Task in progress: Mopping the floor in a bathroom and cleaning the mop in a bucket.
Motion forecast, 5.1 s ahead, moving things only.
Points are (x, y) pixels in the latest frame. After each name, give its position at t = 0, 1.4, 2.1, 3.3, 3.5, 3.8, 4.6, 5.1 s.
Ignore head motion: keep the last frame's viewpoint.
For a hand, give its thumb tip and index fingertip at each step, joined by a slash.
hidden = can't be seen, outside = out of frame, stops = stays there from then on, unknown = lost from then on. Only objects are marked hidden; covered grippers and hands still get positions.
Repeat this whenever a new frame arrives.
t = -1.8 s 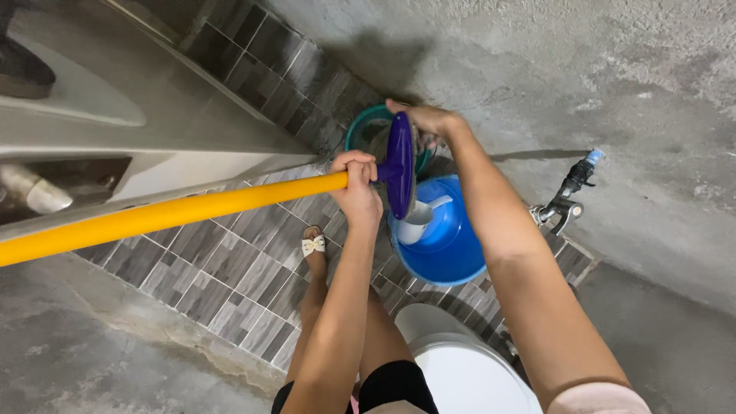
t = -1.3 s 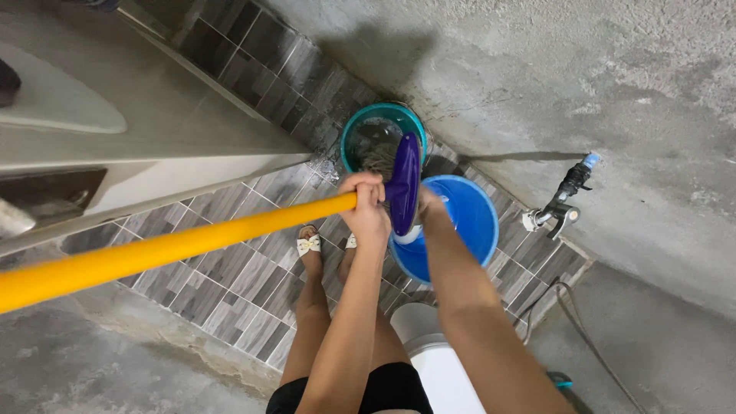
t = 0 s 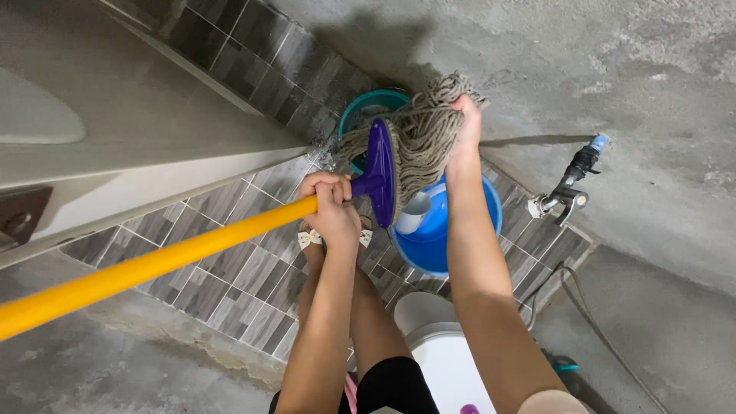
string mop with yellow handle: (265, 223) (265, 227) (266, 238) (267, 231) (268, 228) (267, 224) (262, 242) (259, 226)
left hand: (330, 177)/(333, 181) (330, 166)/(327, 154) (337, 185)/(338, 174) (355, 191)/(366, 189) (344, 181)/(353, 177) (346, 167)/(354, 162) (338, 198)/(344, 198) (329, 184)/(336, 185)
right hand: (456, 102)/(441, 92) (462, 128)/(458, 131) (433, 165)/(416, 161) (378, 133)/(371, 112) (441, 134)/(438, 125) (447, 145)/(441, 132) (437, 139)/(413, 127) (484, 114)/(466, 89)

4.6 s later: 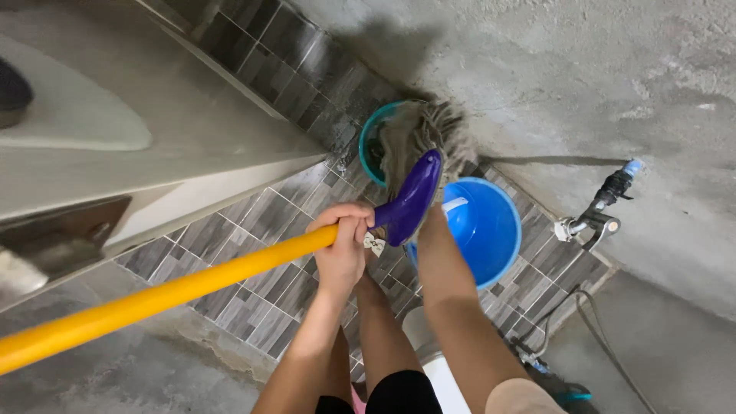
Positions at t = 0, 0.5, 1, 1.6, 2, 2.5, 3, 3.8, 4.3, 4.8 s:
string mop with yellow handle: (276, 254) (275, 238) (298, 243) (286, 223) (277, 231) (281, 221) (290, 214) (291, 210) (287, 221) (269, 223)
left hand: (357, 213)/(363, 213) (347, 199)/(354, 200) (378, 189)/(384, 190) (358, 177)/(357, 176) (349, 166)/(351, 167) (357, 150)/(357, 152) (358, 150)/(358, 153) (375, 147)/(373, 153) (367, 162)/(366, 169) (328, 167)/(328, 172)
right hand: (453, 153)/(429, 140) (502, 130)/(484, 105) (484, 229)/(491, 202) (443, 241)/(430, 236) (429, 211)/(431, 205) (440, 204)/(423, 196) (464, 161)/(486, 148) (457, 157)/(436, 176) (439, 158)/(411, 152) (495, 155)/(471, 137)

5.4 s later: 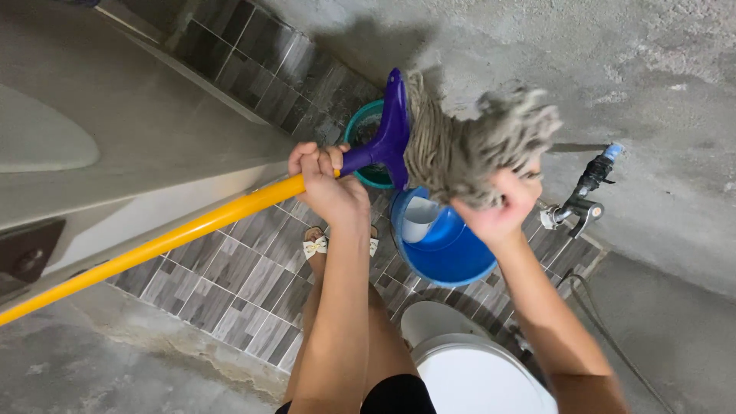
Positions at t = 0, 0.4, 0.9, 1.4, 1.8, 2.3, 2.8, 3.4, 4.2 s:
string mop with yellow handle: (265, 198) (267, 207) (264, 211) (253, 204) (257, 204) (259, 193) (267, 191) (269, 198) (243, 189)
left hand: (314, 150)/(309, 149) (324, 156)/(322, 157) (334, 158)/(334, 161) (333, 155)/(330, 161) (340, 155)/(337, 161) (343, 148)/(340, 155) (361, 148)/(360, 154) (355, 143)/(357, 140) (338, 142)/(338, 137)
right hand: (458, 187)/(482, 178) (433, 217)/(433, 192) (430, 213)/(431, 190) (425, 224)/(423, 214) (426, 216)/(415, 203) (423, 223)/(396, 206) (429, 214)/(407, 198) (433, 205)/(425, 196) (393, 208)/(378, 198)

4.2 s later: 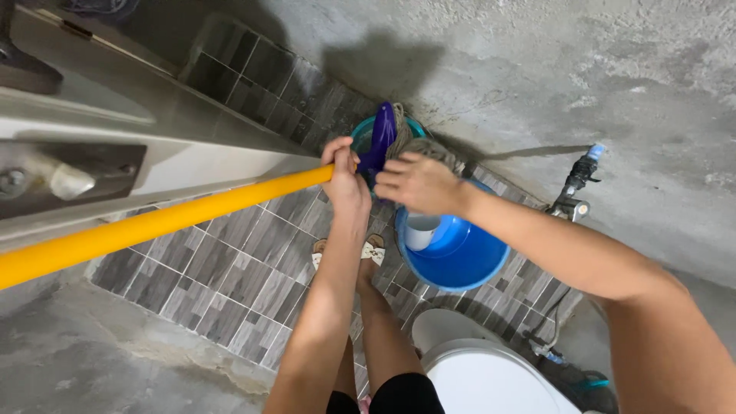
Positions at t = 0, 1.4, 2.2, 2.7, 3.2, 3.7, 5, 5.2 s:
string mop with yellow handle: (267, 191) (269, 189) (273, 191) (269, 194) (253, 196) (240, 197) (244, 194) (244, 201)
left hand: (347, 148)/(347, 144) (345, 140)/(346, 136) (335, 140)/(333, 140) (327, 144)/(327, 142) (315, 144)/(313, 143) (309, 148)/(307, 147) (327, 139)/(326, 135) (328, 143)/(327, 138)
right hand: (398, 201)/(384, 193) (429, 166)/(388, 165) (486, 160)/(508, 169) (457, 182)/(481, 184) (420, 196)/(442, 186) (376, 207)/(381, 196) (374, 189)/(382, 183) (384, 190)/(391, 184)

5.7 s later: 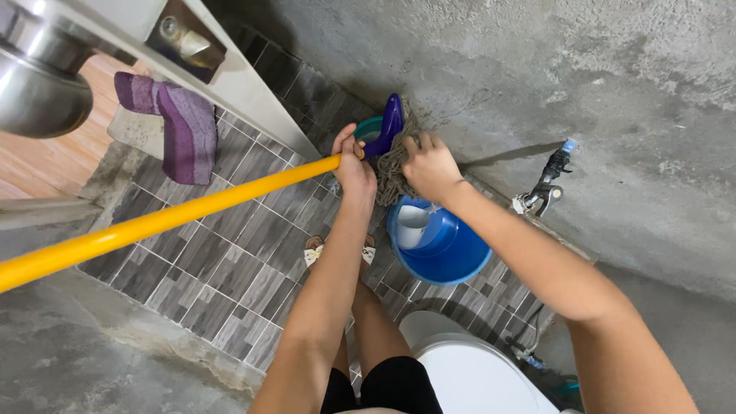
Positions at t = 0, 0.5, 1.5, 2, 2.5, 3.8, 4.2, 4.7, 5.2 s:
string mop with yellow handle: (274, 182) (278, 189) (278, 194) (278, 196) (267, 201) (89, 311) (22, 317) outside (40, 155)
left hand: (353, 136)/(352, 127) (353, 134)/(353, 125) (354, 140)/(352, 129) (352, 146)/(352, 136) (336, 146)/(334, 131) (225, 249)/(221, 236) (155, 252)/(152, 240) (160, 231)/(157, 221) (153, 176)/(150, 169)
right hand: (415, 174)/(419, 172) (422, 170)/(425, 163) (425, 174)/(432, 165) (434, 173)/(440, 165) (437, 183)/(447, 165) (220, 269)/(218, 266) (191, 268)/(191, 268) (171, 245)/(173, 245) (164, 187)/(161, 186)

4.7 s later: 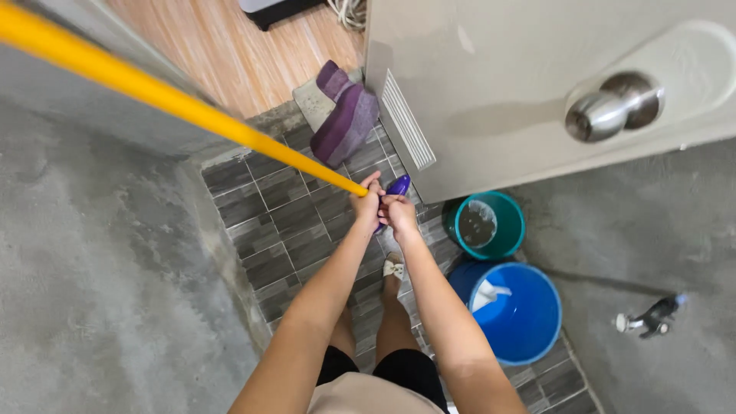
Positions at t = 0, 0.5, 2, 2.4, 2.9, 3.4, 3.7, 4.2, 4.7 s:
string mop with yellow handle: (265, 145) (341, 77) outside outside outside outside outside (297, 13) (315, 80)
left hand: (378, 179)/(380, 170) (394, 135)/(393, 129) outside outside outside outside outside (342, 82)/(341, 77) (347, 153)/(347, 146)
right hand: (384, 195)/(382, 195) (400, 149)/(397, 147) outside outside outside outside outside (370, 116)/(366, 121) (370, 183)/(372, 189)

